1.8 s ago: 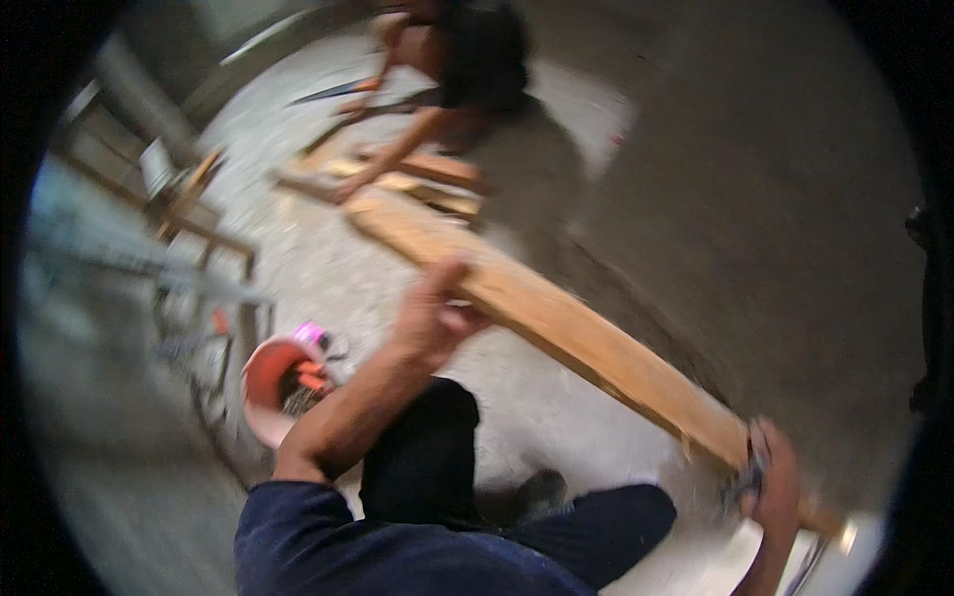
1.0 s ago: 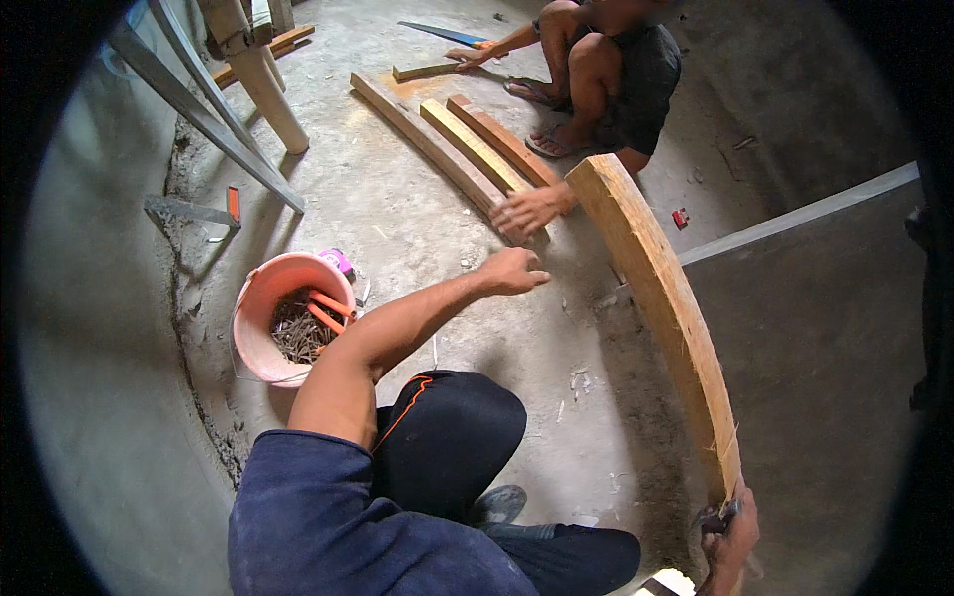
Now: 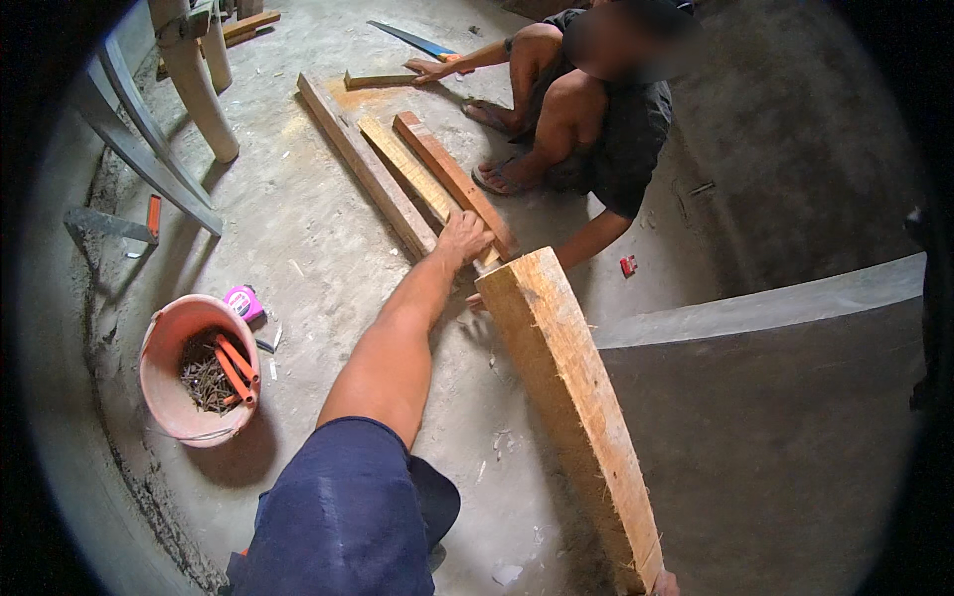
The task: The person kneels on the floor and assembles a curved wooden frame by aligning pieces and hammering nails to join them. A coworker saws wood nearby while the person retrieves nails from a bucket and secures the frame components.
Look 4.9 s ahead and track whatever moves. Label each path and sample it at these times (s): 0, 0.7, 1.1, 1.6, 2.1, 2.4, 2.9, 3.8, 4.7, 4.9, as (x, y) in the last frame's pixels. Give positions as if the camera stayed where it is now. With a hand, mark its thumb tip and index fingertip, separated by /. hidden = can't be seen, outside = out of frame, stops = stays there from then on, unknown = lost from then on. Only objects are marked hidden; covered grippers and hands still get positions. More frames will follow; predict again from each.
long wooden beam: (593, 440) (612, 435) (576, 455) (599, 446) (608, 486) (613, 490) (615, 478) (622, 482) (654, 386) (664, 391)
short pale wooden post: (422, 185) (340, 177) (337, 302) (370, 307) (397, 311) (411, 328) (411, 337) (411, 324) (432, 335) (432, 335)
left hand: (481, 244)/(480, 236) (308, 173)/(328, 108) (299, 135)/(410, 187) (431, 186)/(489, 274) (513, 223)/(505, 314) (523, 238)/(535, 322) (525, 239)/(544, 320) (516, 250)/(541, 280) (199, 343)/(197, 340) (185, 359)/(192, 358)
right hand: outside/(662, 579) outside/(638, 594) outside/(642, 588) outside outside outside outside outside/(659, 595) outside outside/(668, 591)

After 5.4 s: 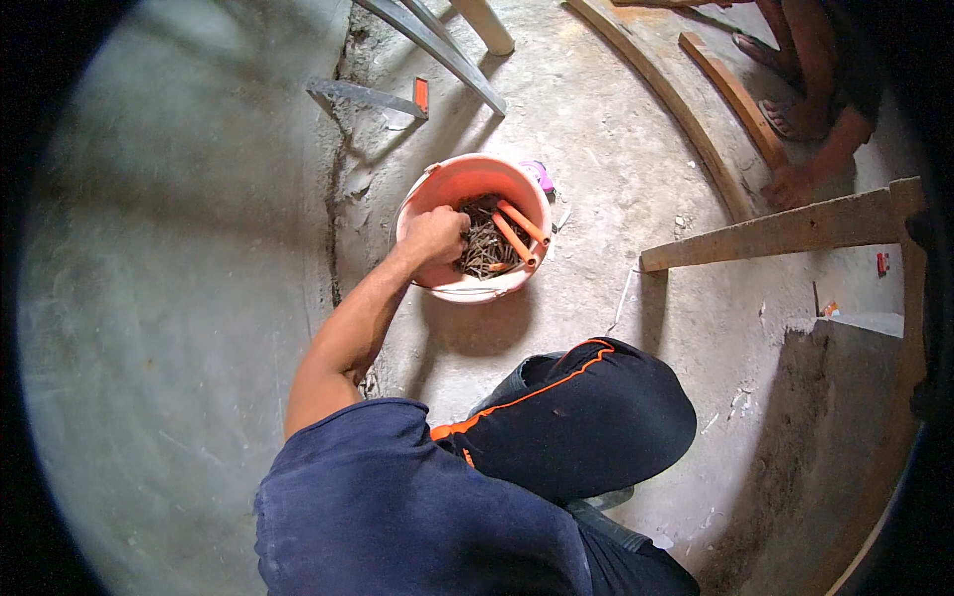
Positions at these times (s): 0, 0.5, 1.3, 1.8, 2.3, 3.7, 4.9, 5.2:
long wooden beam: (902, 410) (912, 427) (887, 467) (892, 445) (897, 434) (890, 451) hidden hidden
left hand: (455, 241)/(459, 231) (455, 247)/(459, 230) (447, 238)/(446, 231) (448, 225)/(448, 221) (471, 244)/(472, 238) (469, 214)/(475, 208) unknown

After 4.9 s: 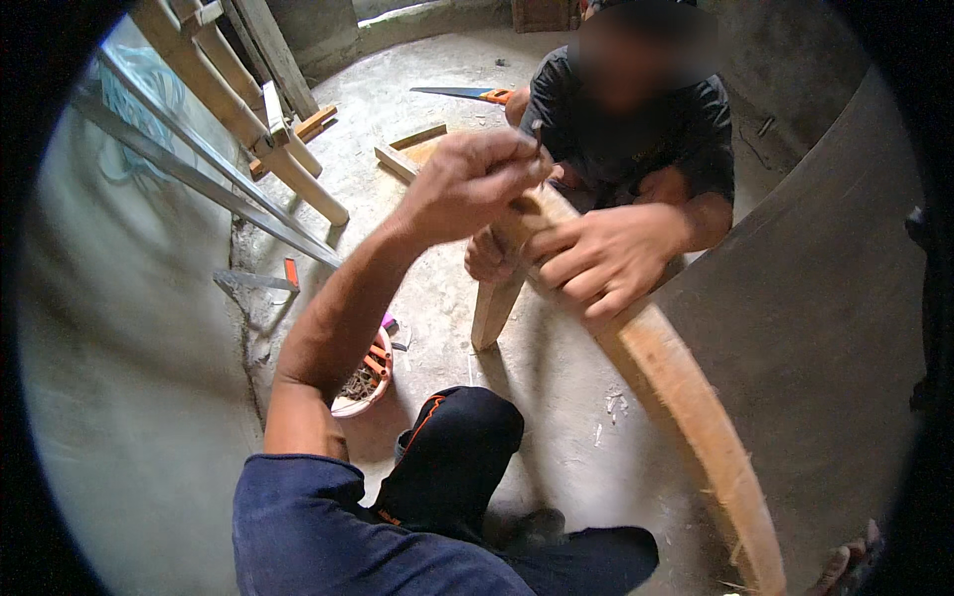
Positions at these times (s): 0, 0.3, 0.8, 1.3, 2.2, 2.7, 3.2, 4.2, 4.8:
long wooden beam: (686, 410) (686, 410) (686, 410) (686, 410) (686, 410) (720, 463) (694, 462) (667, 457) (667, 460)
claw hammer: hidden (843, 464) (785, 344) (689, 176) (590, 276) (701, 442) (689, 373) (605, 220) (628, 145)
metal nail: (537, 139) (517, 178) (502, 220) (500, 217) (494, 226) hidden hidden (485, 231) (485, 231)
left hand: (540, 168)/(536, 176) (514, 205)/(508, 209) (492, 241)/(491, 240) (494, 241)/(499, 224) (488, 247)/(494, 230) (459, 243)/(455, 265) (448, 258)/(450, 275) (447, 254)/(471, 272) (449, 255)/(469, 273)
right hand: (849, 542)/(857, 528) (813, 467)/(839, 433) (741, 462)/(740, 402) (704, 299)/(713, 249) (646, 363)/(657, 335) (713, 517)/(724, 487) (739, 448)/(735, 411) (675, 286)/(671, 263) (715, 228)/(712, 210)

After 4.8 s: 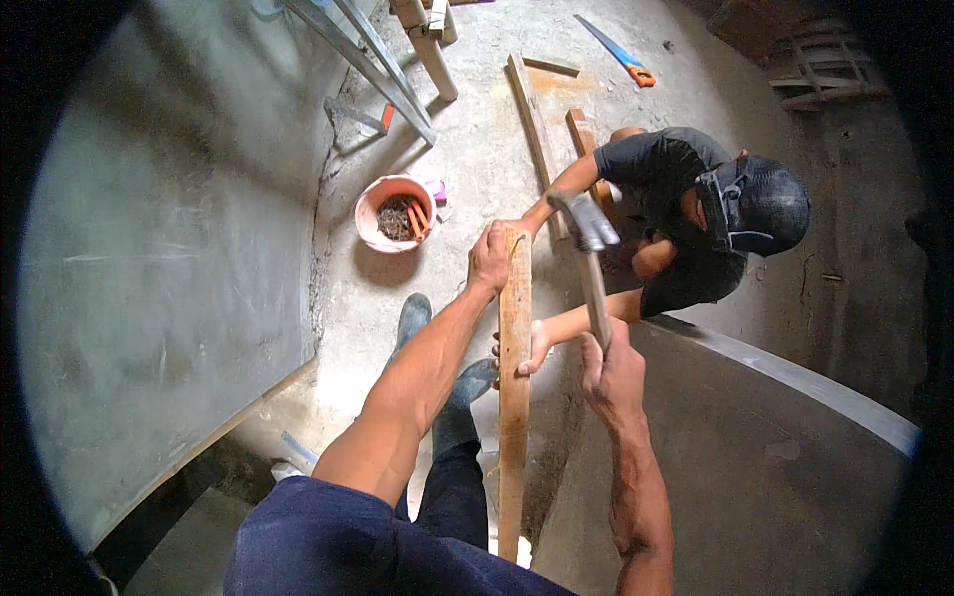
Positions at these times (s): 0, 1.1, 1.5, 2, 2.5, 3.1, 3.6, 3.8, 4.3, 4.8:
claw hammer: (593, 276) (764, 361) (662, 264) (728, 309) (766, 363) (550, 286) (555, 284) (562, 400) (436, 467) (431, 472)
left hand: (495, 225)/(503, 231) (488, 224)/(503, 232) (488, 221)/(501, 228) (489, 222)/(501, 229) (490, 222)/(504, 227) (489, 223)/(503, 228) (487, 225)/(497, 231) (478, 230)/(474, 218) (367, 265)/(362, 271) (374, 220)/(377, 220)
right hand: (584, 340)/(598, 331) (630, 368)/(623, 338) (612, 338)/(617, 317) (621, 366)/(621, 332) (618, 368)/(612, 335) (554, 327)/(571, 332) (556, 343)/(568, 340) (534, 431)/(538, 420) (433, 489)/(447, 486) (418, 502)/(429, 497)

